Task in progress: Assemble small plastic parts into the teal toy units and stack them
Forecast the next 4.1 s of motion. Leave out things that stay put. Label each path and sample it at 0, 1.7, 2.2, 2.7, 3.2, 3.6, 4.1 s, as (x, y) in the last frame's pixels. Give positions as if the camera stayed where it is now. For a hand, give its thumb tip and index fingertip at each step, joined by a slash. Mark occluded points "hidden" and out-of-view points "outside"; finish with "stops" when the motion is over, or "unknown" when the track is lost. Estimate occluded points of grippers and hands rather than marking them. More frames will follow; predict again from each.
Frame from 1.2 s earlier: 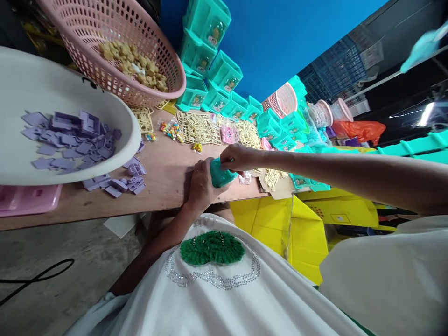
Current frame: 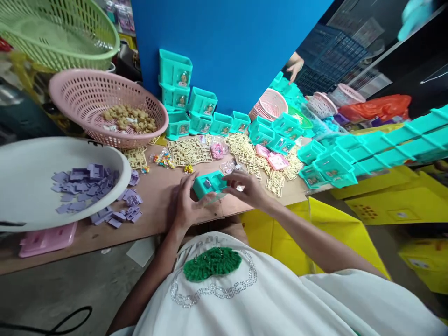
teal toy unit: (209, 185) (217, 186) (224, 187) (241, 187) (225, 184) (225, 182) (238, 183)
small white toy figure: hidden hidden (158, 94) (247, 159) (225, 177) (227, 179) (240, 177)
left hand: (213, 190)/(201, 172) (145, 120)/(135, 115) (164, 92)/(160, 92) (251, 164)/(238, 159) (222, 180)/(223, 176) (227, 186)/(227, 178) (239, 180)/(239, 174)
right hand: (221, 187)/(221, 183) (220, 188)/(219, 194) (226, 185)/(222, 187) (249, 160)/(242, 153) (230, 169)/(225, 164) (245, 190)/(241, 187) (247, 179)/(242, 180)

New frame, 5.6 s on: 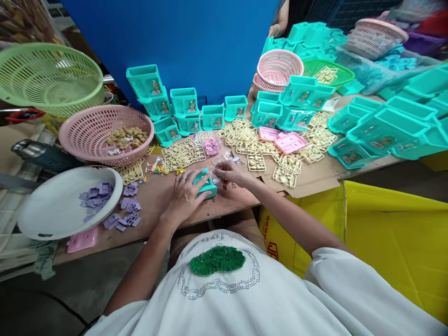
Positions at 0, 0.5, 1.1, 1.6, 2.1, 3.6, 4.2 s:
teal toy unit: (205, 185) (204, 184) (199, 183) (199, 186) (200, 193) (206, 181) (194, 186)
clear plastic cover: (214, 174) (213, 175) (212, 169) (208, 172) (204, 175) (213, 178) hidden
left hand: (208, 191)/(210, 174) (209, 191)/(213, 175) (203, 191)/(187, 168) (203, 192)/(188, 171) (202, 173)/(204, 168) (211, 187)/(212, 173) (201, 188)/(186, 167)
right hand: (208, 172)/(218, 174) (207, 173)/(219, 173) (211, 170)/(210, 173) (198, 191)/(196, 180) (203, 179)/(209, 178) (207, 173)/(219, 178) (201, 186)/(194, 181)

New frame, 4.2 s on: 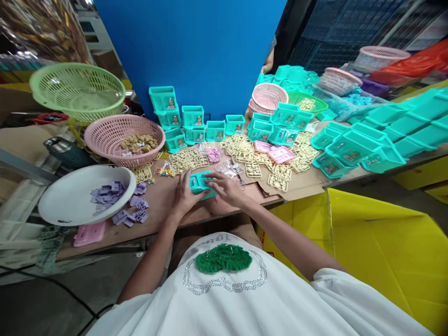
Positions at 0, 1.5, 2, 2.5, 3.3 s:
teal toy unit: (202, 184) (336, 93) (320, 119) (315, 127) (315, 127)
teal toy unit: (234, 124) (234, 124) (234, 124) (234, 124) (241, 108)
right hand: (209, 183)/(202, 180) (341, 92)/(341, 93) (319, 114)/(320, 110) (319, 98)/(316, 98) (249, 106)/(245, 107)

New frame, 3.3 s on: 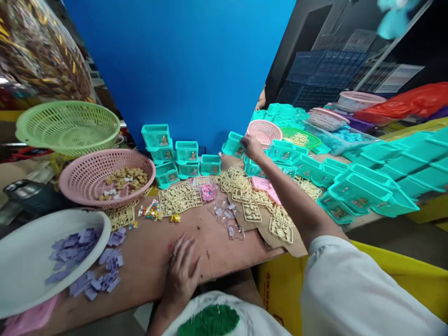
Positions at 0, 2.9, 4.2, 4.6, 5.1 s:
teal toy unit: (234, 145) (199, 250) (195, 240) stops
small purple plastic piece: hidden (103, 225) (196, 238) hidden hidden
left hand: (196, 255)/(197, 239) (126, 218)/(112, 209) (208, 250)/(188, 229) stops
right hand: (242, 145)/(238, 145) (215, 235)/(209, 236) (193, 235)/(203, 241) (195, 232)/(202, 237) (197, 233)/(203, 236)

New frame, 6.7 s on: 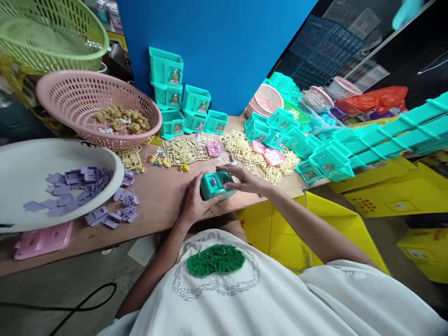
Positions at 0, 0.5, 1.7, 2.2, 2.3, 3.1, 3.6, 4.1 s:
teal toy unit: (217, 185) (219, 194) (234, 115) (238, 117) stops
teal toy unit: (216, 122) (216, 122) (216, 122) (217, 121) (223, 118) (204, 185) (204, 189) (207, 188)
left hand: (220, 193)/(207, 173) (222, 190)/(220, 184) unknown
right hand: (222, 188)/(213, 170) (222, 211)/(220, 176) (237, 119)/(240, 107) (223, 121)/(221, 119) (228, 115)/(225, 112) (214, 171)/(206, 171) (221, 173)/(212, 167) (224, 176)/(215, 166)

